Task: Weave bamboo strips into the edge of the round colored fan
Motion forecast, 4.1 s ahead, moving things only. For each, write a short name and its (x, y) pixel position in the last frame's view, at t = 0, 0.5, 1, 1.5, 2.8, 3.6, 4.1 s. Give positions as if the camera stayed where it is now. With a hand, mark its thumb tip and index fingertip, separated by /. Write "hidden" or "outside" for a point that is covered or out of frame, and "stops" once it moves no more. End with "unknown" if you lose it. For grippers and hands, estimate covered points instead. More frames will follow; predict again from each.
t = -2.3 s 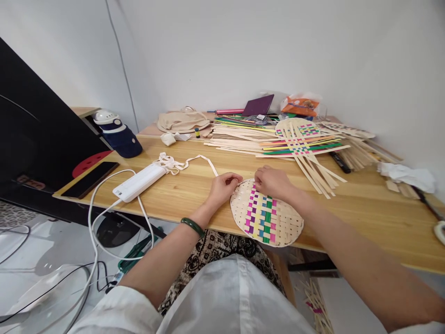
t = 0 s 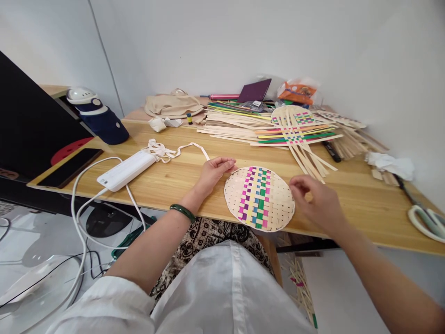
round woven bamboo fan with colored checks and trimmed edge: (259, 199) (249, 184) stops
left hand: (237, 162)/(235, 163) (233, 159)/(232, 159) (223, 140)/(222, 144) (243, 148)/(242, 152) (250, 163)/(252, 163) (213, 137)/(215, 134) (209, 136)/(211, 134)
right hand: (289, 189)/(287, 188) (255, 187)/(250, 190) (280, 147)/(280, 149) (317, 122)/(318, 120) (252, 160)/(251, 159) (273, 146)/(271, 148) (292, 139)/(289, 140)

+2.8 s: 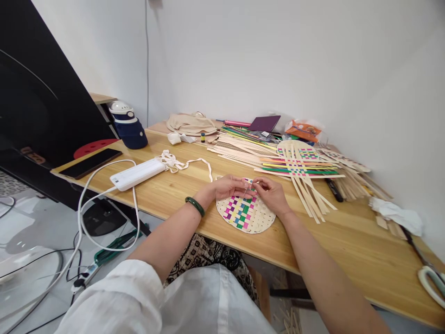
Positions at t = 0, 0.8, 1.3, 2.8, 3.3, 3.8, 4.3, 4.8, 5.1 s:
left hand: (250, 187)/(252, 188) (220, 157)/(222, 156) (217, 156)/(219, 155) (218, 157)/(220, 156) (227, 162)/(229, 162) (240, 176)/(241, 177) stops
right hand: (252, 184)/(252, 184) (274, 175)/(272, 176) (292, 172)/(290, 172) (430, 194)/(419, 191) (432, 194)/(433, 198) (250, 173)/(246, 170) (245, 178)/(249, 182) (253, 176)/(254, 179) (263, 173)/(261, 172)

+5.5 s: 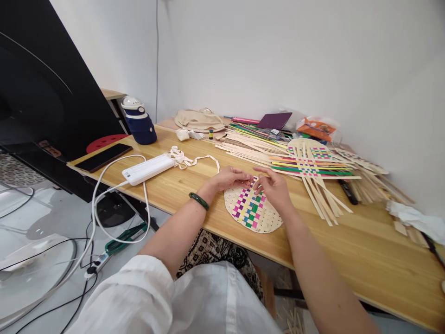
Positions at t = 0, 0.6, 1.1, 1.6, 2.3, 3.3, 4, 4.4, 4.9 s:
left hand: (254, 178)/(252, 179) (253, 177)/(253, 179) (254, 174)/(253, 174) (253, 165)/(255, 165) (120, 156)/(109, 150) (118, 158)/(107, 148) stops
right hand: (259, 175)/(254, 171) (257, 177)/(258, 179) (257, 174)/(259, 177) (253, 179)/(257, 182) (250, 182)/(255, 183) (250, 180)/(255, 183) (249, 180)/(254, 183) (249, 180)/(255, 183) (253, 177)/(256, 182)

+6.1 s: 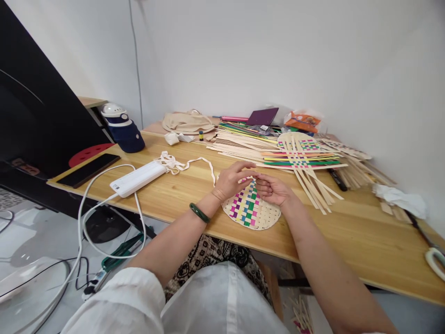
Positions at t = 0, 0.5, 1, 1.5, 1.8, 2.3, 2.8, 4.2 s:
left hand: (252, 178)/(258, 175) (256, 180)/(258, 179) (247, 172)/(247, 166) (255, 184)/(256, 182) (255, 181)/(254, 181) stops

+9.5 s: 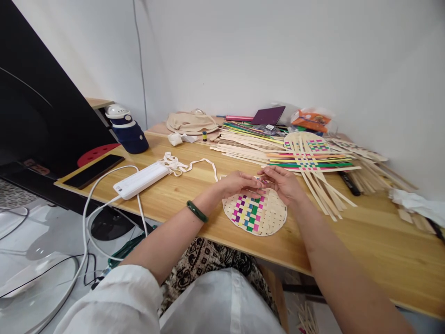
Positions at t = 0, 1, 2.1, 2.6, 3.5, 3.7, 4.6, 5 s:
left hand: (265, 186)/(263, 187) (261, 170)/(262, 171) (263, 170)/(263, 172) (264, 174)/(264, 176) (263, 174)/(263, 177) (263, 174)/(262, 178) (265, 178)/(266, 180) (265, 178)/(267, 179)

